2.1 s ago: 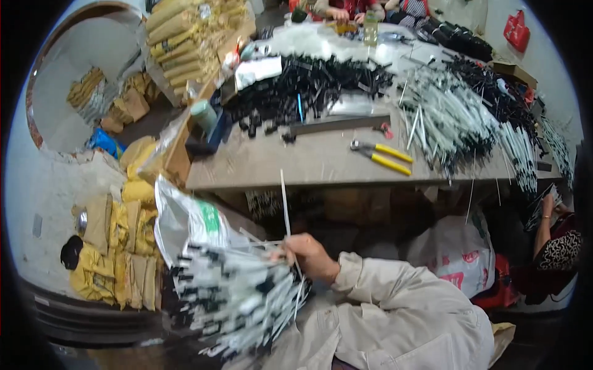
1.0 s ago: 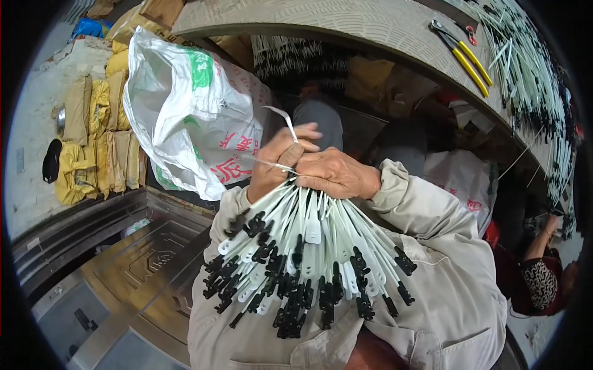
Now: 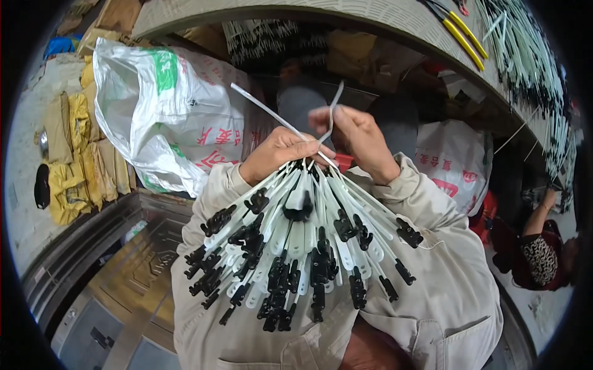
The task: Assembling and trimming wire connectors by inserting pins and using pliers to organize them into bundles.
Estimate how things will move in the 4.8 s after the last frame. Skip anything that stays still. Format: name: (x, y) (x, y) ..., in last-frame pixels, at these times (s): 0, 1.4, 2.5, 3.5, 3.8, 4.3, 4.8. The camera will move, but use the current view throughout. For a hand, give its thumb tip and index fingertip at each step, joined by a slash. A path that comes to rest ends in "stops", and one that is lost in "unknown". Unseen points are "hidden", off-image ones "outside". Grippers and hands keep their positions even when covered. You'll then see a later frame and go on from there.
large bundle of white rods with black connectors: (298, 222) (314, 203) (309, 106) (339, 159) (342, 156) (344, 134) (350, 161)
white tie strap: (310, 143) (273, 137) (348, 62) (345, 130) (349, 136) (334, 119) (360, 126)
left hand: (317, 145)/(329, 156) (268, 133)/(291, 144) (305, 129)/(316, 123) (343, 144)/(339, 144) (341, 129)/(334, 133) (342, 94)/(328, 102) (355, 121)/(346, 121)
right hand: (337, 110)/(318, 120) (404, 169)/(391, 169) (352, 72)/(343, 75) (346, 95)/(336, 99) (369, 117)/(359, 116) (341, 135)/(335, 131) (365, 149)/(355, 149)

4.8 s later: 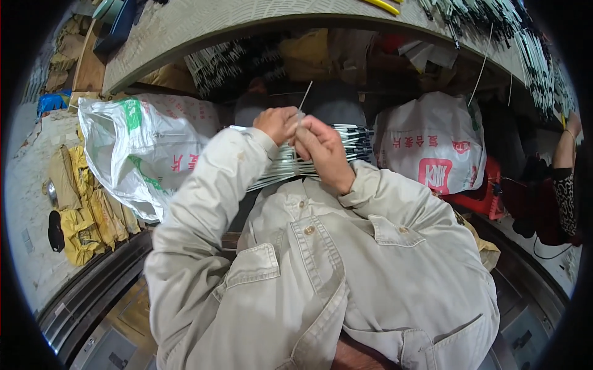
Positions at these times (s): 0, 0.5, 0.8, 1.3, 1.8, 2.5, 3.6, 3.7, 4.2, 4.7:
large bundle of white rods with black connectors: (296, 157) (297, 149) (297, 147) (297, 149) (298, 146) (292, 143) (290, 145) (290, 146) (293, 138) (292, 140)
white tie strap: (296, 120) (299, 130) (297, 128) (298, 124) (298, 129) (295, 131) (297, 133) (293, 145) (301, 142) (298, 151)
left hand: (300, 119)/(293, 122) (298, 110)/(296, 127) (298, 107)/(299, 124) (295, 108)/(300, 125) (295, 108)/(300, 127) (293, 115)/(291, 118) (292, 138)/(293, 134) (292, 138)/(292, 135) (290, 137)/(291, 127) (293, 127)/(293, 121)
right hand: (294, 139)/(284, 142) (320, 135)/(325, 127) (305, 141)/(310, 141) (302, 134)/(309, 129) (300, 142)/(306, 156) (296, 160)/(300, 166) (294, 106)/(294, 110) (298, 114)/(303, 115) (305, 111)/(308, 109) (299, 128)/(296, 119)

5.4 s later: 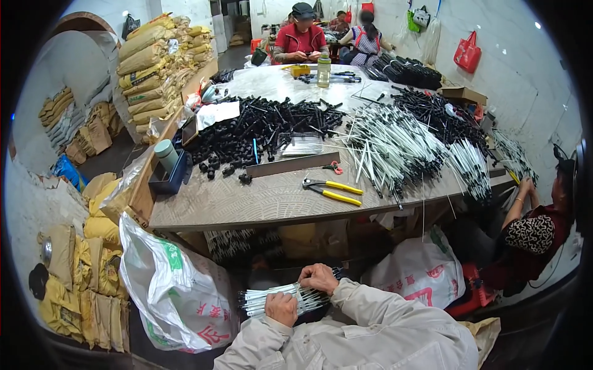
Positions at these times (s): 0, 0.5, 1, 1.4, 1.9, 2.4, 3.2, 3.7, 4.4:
large bundle of white rods with black connectors: (295, 298) (290, 293) (256, 307) (243, 358) (263, 340) (260, 348) (257, 333) hidden hidden
left hand: (296, 304)/(294, 305) (292, 305)/(298, 279) (261, 344)/(221, 324) outside/(228, 360) (272, 360)/(249, 347) (268, 363)/(254, 355) (283, 344)/(274, 339) (262, 310)/(260, 305) (351, 236)/(358, 218)
right hand: (303, 283)/(303, 280) (302, 275)/(297, 265) (331, 256)/(323, 252) (298, 286)/(289, 285) (284, 294)/(273, 296) (280, 305)/(271, 306) (280, 317)/(273, 314) (372, 161)/(374, 158) (401, 131)/(403, 131)

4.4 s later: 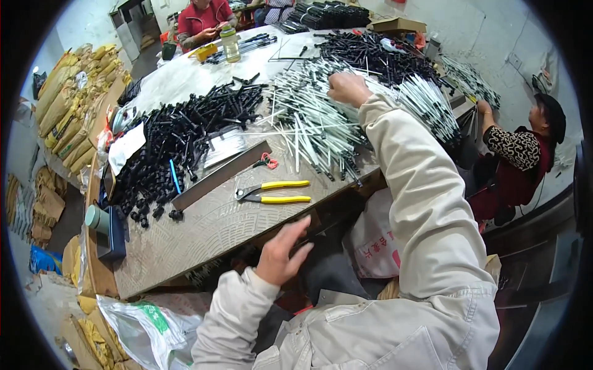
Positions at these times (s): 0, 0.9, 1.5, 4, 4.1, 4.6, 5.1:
small bunch of white rods with black tips: hidden (224, 236) (239, 284) (294, 270) (305, 271) (316, 285) (294, 239)
left hand: (308, 246)/(308, 224) (184, 230)/(186, 224) (181, 262)/(190, 246) (277, 250)/(288, 238) (286, 251)/(295, 239) (291, 271)/(288, 257) (303, 226)/(295, 208)
right hand: (332, 89)/(336, 88) (312, 143)/(304, 142) (335, 63)/(339, 65) (461, 163)/(460, 123) (380, 247)/(385, 238) (337, 286)/(334, 280) (368, 321)/(363, 319)

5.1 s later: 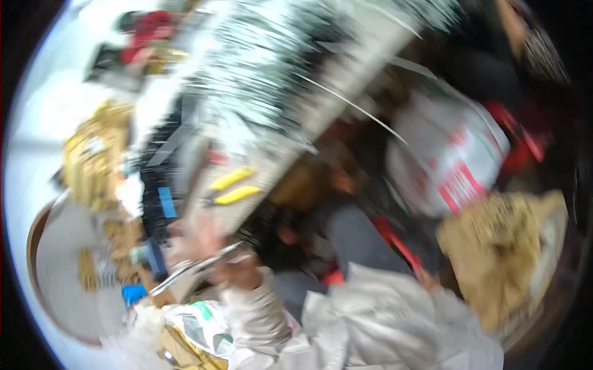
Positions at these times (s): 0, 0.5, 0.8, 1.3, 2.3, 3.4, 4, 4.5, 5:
small bunch of white rods with black tips: (199, 265) (237, 188) (245, 190) hidden hidden (242, 321) (239, 282) (232, 271) (252, 308)
left hand: (211, 247)/(198, 231) (266, 191)/(269, 175) (271, 195)/(274, 178) (227, 197)/(225, 183) (258, 155)/(258, 148) (224, 316)/(224, 310) (222, 269)/(225, 262) (228, 266)/(234, 257) (236, 301)/(245, 297)
right hand: (422, 269)/(418, 266) (425, 269)/(425, 267) (427, 280)/(429, 276) (387, 227)/(389, 226) (393, 222)/(395, 217) (298, 333)/(280, 321) (199, 68)/(213, 63) (223, 102)/(239, 78) (252, 59)/(257, 52)

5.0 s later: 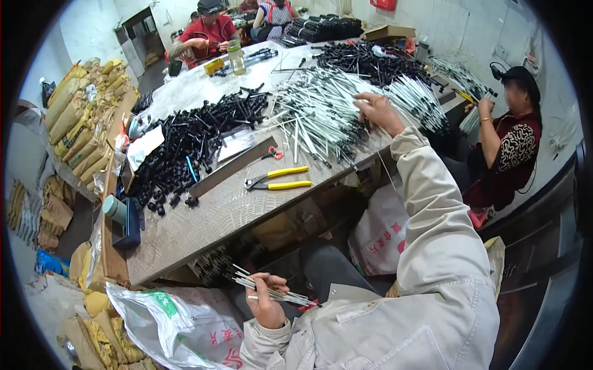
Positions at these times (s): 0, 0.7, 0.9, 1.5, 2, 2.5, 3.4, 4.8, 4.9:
small bunch of white rods with black tips: (271, 290) (279, 252) (296, 253) (316, 241) (256, 263) (267, 268) (246, 266) (218, 257) (224, 256)
left hand: (255, 279)/(265, 277) (273, 241)/(284, 243) (295, 242)/(307, 253) (295, 228)/(306, 216) (232, 247)/(231, 241) (250, 252)/(265, 255) (216, 251)/(225, 247) (192, 241)/(191, 237) (194, 241)/(197, 231)
right hand: (352, 109)/(350, 107) (334, 77)/(339, 77) (404, 48)/(403, 47) (434, 216)/(437, 208) (322, 170)/(317, 171) (339, 155)/(331, 155) (354, 206)/(349, 210) (305, 271)/(306, 269) (306, 272)/(307, 271)

